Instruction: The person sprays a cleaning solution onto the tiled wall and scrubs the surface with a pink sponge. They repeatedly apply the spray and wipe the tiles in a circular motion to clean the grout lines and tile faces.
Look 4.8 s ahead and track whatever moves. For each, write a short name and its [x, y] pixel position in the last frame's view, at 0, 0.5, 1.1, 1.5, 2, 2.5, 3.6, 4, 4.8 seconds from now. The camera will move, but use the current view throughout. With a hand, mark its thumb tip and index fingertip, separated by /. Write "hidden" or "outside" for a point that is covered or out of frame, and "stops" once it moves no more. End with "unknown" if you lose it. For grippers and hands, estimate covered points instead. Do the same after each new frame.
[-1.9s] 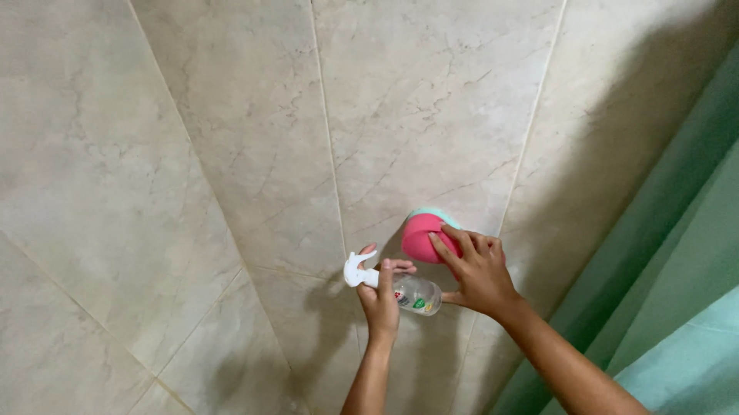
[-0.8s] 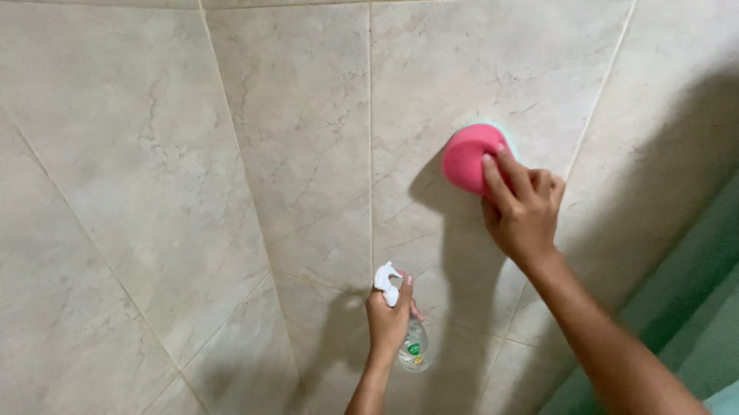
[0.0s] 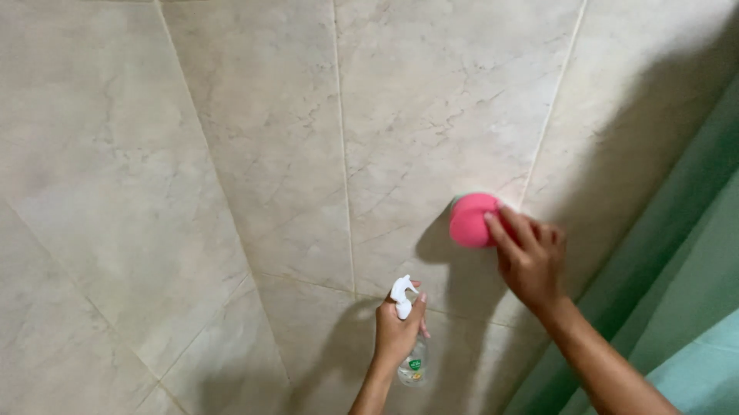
pink and mint sponge: [487, 225] [530, 193] [479, 299] [532, 210] [475, 264] [456, 300] [456, 304] [455, 298] [458, 198]
clear spray bottle with white trigger: [410, 337] [447, 341] [423, 355] [462, 365] [420, 356] [407, 365] [416, 361] [415, 360] [402, 344]
left hand: [423, 296]/[422, 287] [462, 300]/[458, 305] [436, 318]/[434, 312] [483, 330]/[482, 326] [438, 321]/[431, 318] [425, 332]/[419, 324] [433, 333]/[426, 324] [431, 335]/[423, 325] [415, 310]/[410, 313]
right hand: [502, 236]/[488, 216] [535, 218]/[533, 188] [491, 314]/[470, 290] [537, 229]/[536, 198] [477, 278]/[470, 260] [467, 323]/[450, 296] [463, 317]/[443, 298] [460, 310]/[437, 290] [460, 218]/[448, 198]

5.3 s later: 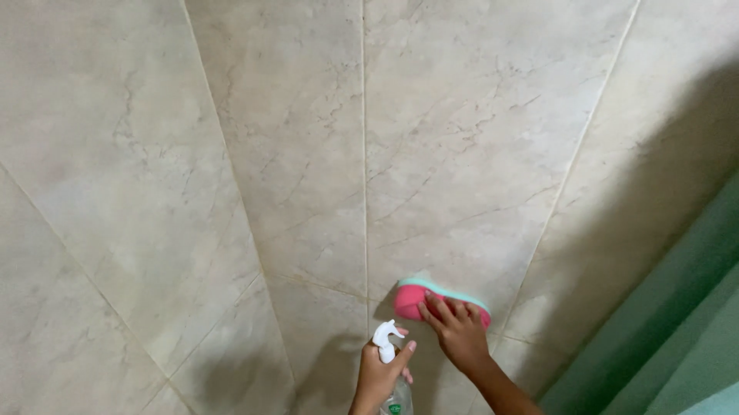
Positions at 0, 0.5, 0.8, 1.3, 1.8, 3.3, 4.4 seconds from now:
pink and mint sponge: [440, 304] [438, 294] [441, 220] [414, 305] [421, 282] [400, 228] [376, 333]
clear spray bottle with white trigger: [393, 375] [377, 382] [381, 383] [377, 394] [376, 399] [372, 403] outside
left hand: [413, 345]/[407, 335] [397, 347]/[391, 337] [395, 342]/[389, 352] [392, 353]/[384, 347] [388, 358]/[383, 352] [384, 364]/[380, 356] [344, 384]/[333, 378]
right hand: [441, 325]/[421, 301] [447, 311]/[431, 290] [444, 247]/[434, 216] [411, 319]/[396, 300] [436, 296]/[415, 278] [416, 243]/[397, 221] [375, 342]/[354, 321]

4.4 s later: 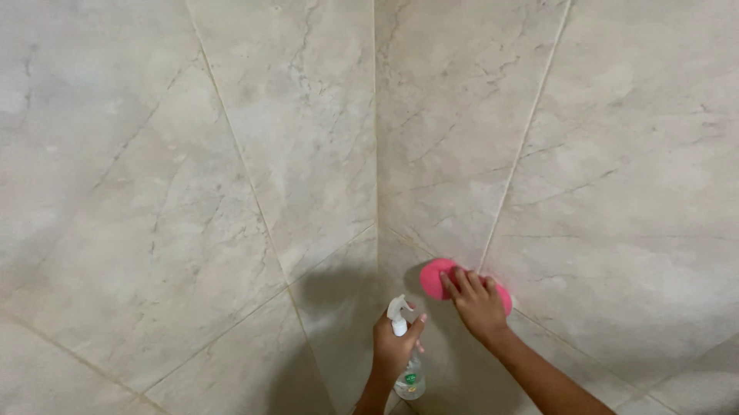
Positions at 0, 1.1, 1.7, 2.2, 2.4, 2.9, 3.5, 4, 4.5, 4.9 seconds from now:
pink and mint sponge: [464, 287] [439, 270] [451, 195] [446, 201] [437, 270] [442, 303] [515, 245] [486, 346] [614, 339] [677, 314]
clear spray bottle with white trigger: [406, 350] [395, 347] [400, 348] [392, 353] [390, 359] [375, 361] [415, 379] [417, 372] outside outside
left hand: [423, 317]/[414, 308] [419, 317]/[411, 310] [419, 318]/[414, 309] [415, 320]/[403, 335] [415, 328]/[402, 342] [398, 334]/[394, 326] [443, 354]/[431, 360] [442, 345]/[434, 338] [515, 399]/[510, 379] [547, 405]/[537, 412]
right hand: [461, 296]/[446, 269] [436, 284]/[419, 261] [463, 215]/[443, 189] [452, 218]/[438, 195] [438, 287]/[421, 263] [449, 320]/[433, 294] [517, 263]/[504, 243] [481, 360]/[466, 334] [629, 359]/[603, 328] [673, 334]/[669, 310]

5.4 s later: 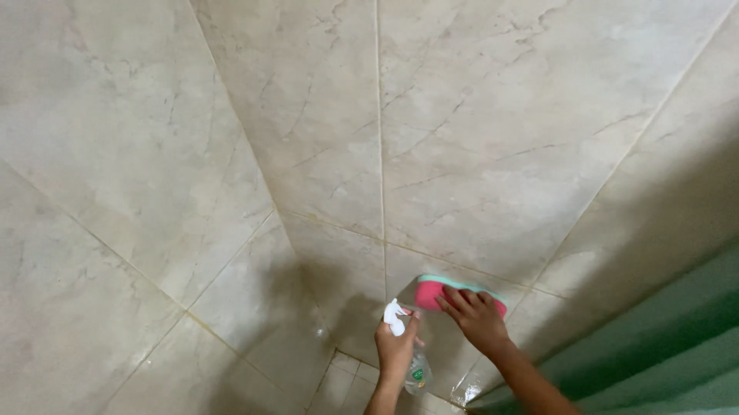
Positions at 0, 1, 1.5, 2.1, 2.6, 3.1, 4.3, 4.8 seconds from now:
pink and mint sponge: [458, 297] [458, 251] [484, 260] [537, 207] [541, 214] [518, 229] [466, 258] [470, 253]
clear spray bottle with white trigger: [408, 348] [415, 357] [430, 354] [449, 349] [451, 346] [445, 351] [406, 374] [404, 372]
left hand: [417, 313]/[412, 315] [429, 326]/[420, 318] [445, 324]/[437, 316] [465, 328]/[456, 320] [467, 330]/[460, 320] [461, 334]/[455, 324] [418, 341]/[412, 334] [418, 343]/[414, 335]
right hand: [458, 313]/[438, 293] [465, 266]/[454, 248] [495, 278]/[474, 256] [520, 232]/[538, 204] [525, 225]/[533, 214] [508, 245]/[512, 227] [458, 269]/[445, 251] [457, 266]/[455, 250]

